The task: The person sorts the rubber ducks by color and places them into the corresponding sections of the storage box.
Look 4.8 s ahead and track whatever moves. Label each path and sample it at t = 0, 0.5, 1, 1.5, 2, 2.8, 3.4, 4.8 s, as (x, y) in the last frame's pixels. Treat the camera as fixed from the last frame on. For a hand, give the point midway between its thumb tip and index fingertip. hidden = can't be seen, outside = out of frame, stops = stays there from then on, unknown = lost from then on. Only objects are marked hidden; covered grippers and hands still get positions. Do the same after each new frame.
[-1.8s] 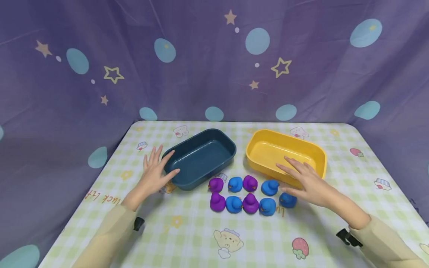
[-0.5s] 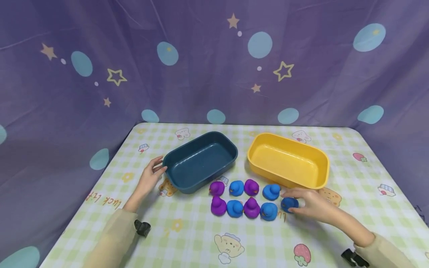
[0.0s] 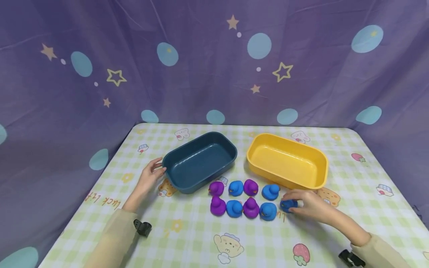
blue rubber duck: (289, 205) (288, 206) (286, 205) (280, 194) (269, 183) (250, 164) (236, 157) (219, 151)
right hand: (281, 206) (281, 205) (279, 204) (273, 194) (261, 181) (243, 164) (229, 155) (210, 149)

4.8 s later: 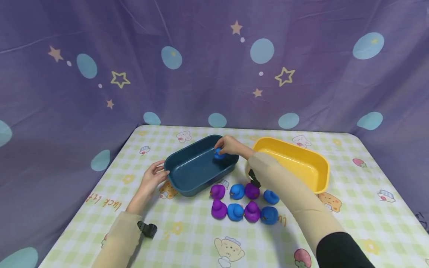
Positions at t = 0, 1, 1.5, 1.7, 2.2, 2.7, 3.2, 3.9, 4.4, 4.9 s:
right hand: (211, 152) (210, 153) (209, 153) (210, 153) (212, 151) (219, 155) (226, 160) (243, 172) (252, 182) (258, 192)

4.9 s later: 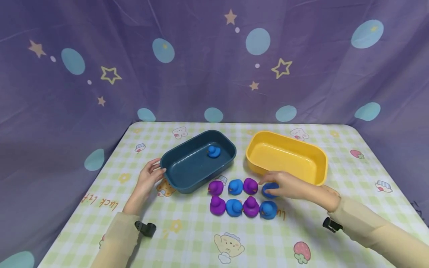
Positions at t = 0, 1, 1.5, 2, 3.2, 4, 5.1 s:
blue rubber duck: (270, 191) (271, 192) (271, 193) (270, 192) (259, 181) (248, 168) (228, 153)
right hand: (257, 188) (264, 192) (267, 193) (267, 192) (255, 181) (243, 168) (222, 152)

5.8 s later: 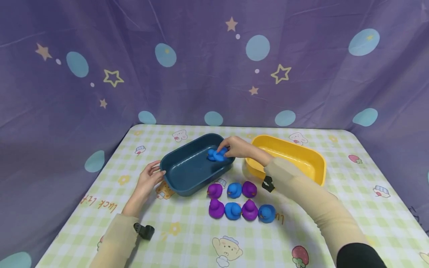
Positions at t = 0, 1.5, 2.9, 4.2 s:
blue rubber duck: (221, 155) (219, 163) stops
right hand: (216, 154) (216, 162) (214, 160) (226, 164)

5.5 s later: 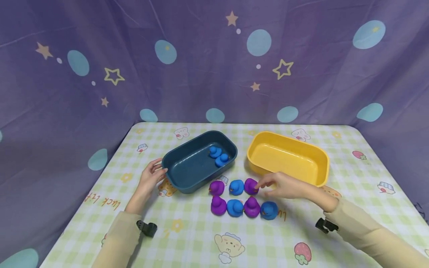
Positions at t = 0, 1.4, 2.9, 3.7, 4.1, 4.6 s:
blue rubber duck: (269, 211) (269, 210) (269, 209) (268, 200) (264, 194) (256, 186)
right hand: (253, 192) (262, 212) (262, 211) (261, 202) (256, 195) (248, 187)

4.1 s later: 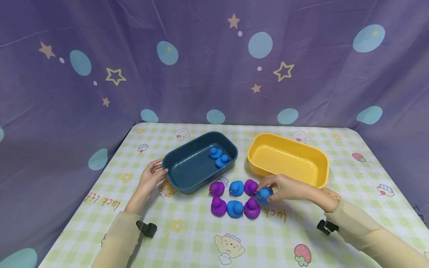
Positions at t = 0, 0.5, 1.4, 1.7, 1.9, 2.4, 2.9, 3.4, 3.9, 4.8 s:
blue rubber duck: (264, 195) (256, 187) (238, 173) (233, 168) (229, 165) (220, 160) (214, 157) (210, 157) (206, 158) (203, 159)
right hand: (257, 196) (249, 188) (230, 174) (225, 170) (222, 167) (212, 161) (206, 156) (202, 157) (200, 158) (195, 159)

